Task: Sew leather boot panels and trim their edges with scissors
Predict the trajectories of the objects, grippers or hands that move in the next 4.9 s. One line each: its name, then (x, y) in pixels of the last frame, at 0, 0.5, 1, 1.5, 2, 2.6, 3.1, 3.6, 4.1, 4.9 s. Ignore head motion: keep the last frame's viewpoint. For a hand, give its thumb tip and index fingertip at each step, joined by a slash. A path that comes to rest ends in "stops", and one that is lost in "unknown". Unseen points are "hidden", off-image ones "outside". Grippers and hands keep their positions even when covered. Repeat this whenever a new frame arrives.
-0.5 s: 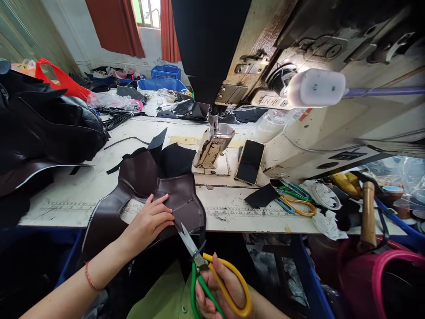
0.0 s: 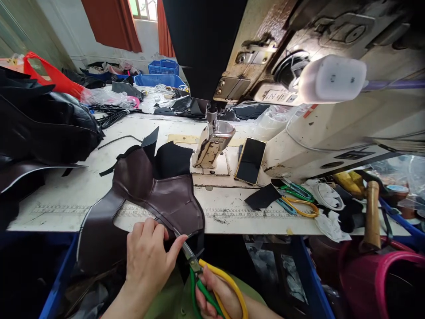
yellow and green handled scissors: (201, 273) (197, 270) (191, 267) (186, 257) (185, 254) (180, 250) (178, 248) (170, 245) (200, 227) (167, 239)
brown leather boot panel: (149, 197) (148, 200) (143, 203) (144, 200) (144, 199) (139, 200) (135, 201) (133, 201) (134, 202) (131, 203)
left hand: (179, 233)/(166, 242) (167, 238)/(167, 245) (164, 242)/(164, 254) (162, 250)/(158, 265) (148, 231)/(142, 232) (144, 230)/(147, 236) (142, 233)/(145, 240) (135, 234)/(136, 243) (147, 229)/(132, 222) (129, 227)/(129, 233)
right hand: (204, 263)/(202, 306) (200, 260)/(200, 305) (196, 255)/(196, 299) (187, 246)/(189, 284) (182, 248)/(191, 282) (176, 246)/(186, 279) (178, 239)/(189, 274) (167, 236)/(184, 274) (175, 224)/(180, 263) (163, 228)/(177, 267)

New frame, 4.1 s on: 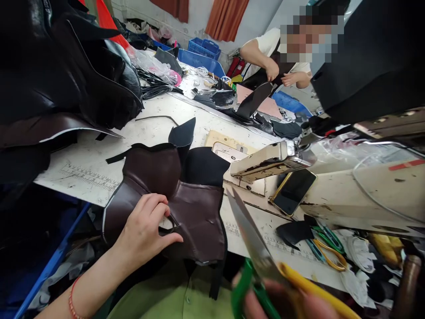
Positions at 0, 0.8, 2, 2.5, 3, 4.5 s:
yellow and green handled scissors: (269, 269) (205, 253) (191, 244) (191, 244) (186, 238) (173, 233)
brown leather boot panel: (169, 195) (167, 196) (164, 192) (165, 190) (165, 192) (162, 191)
left hand: (177, 230)/(166, 219) (162, 223)/(162, 231) (160, 223)/(161, 231) (152, 217)/(150, 230) (154, 223)/(153, 234) (142, 212)/(143, 221)
right hand: (236, 251)/(229, 296) (205, 241)/(211, 289) (190, 236)/(196, 279) (191, 233)/(191, 278) (186, 228)/(188, 273) (175, 223)/(177, 266)

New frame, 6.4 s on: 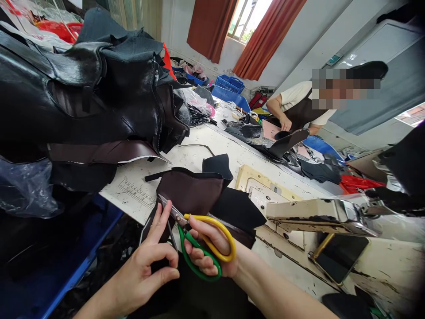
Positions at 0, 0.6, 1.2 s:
yellow and green handled scissors: (193, 230) (209, 217) (218, 221)
brown leather boot panel: (194, 204) (197, 231) (205, 248)
left hand: (176, 266)/(169, 273) outside/(128, 308) outside/(209, 318)
right hand: (186, 215)/(188, 249) (206, 202)/(205, 235) (214, 200)/(219, 239)

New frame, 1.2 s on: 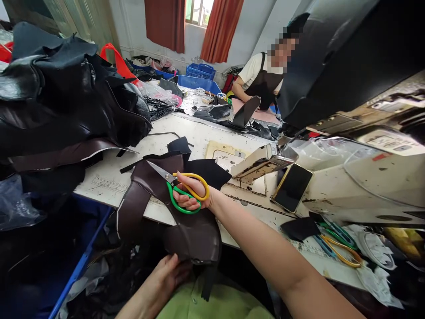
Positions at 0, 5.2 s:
yellow and green handled scissors: (179, 186) outside
left hand: (178, 256)/(187, 260) (222, 217)/(230, 200)
right hand: (176, 172)/(179, 197) (253, 227)/(226, 196)

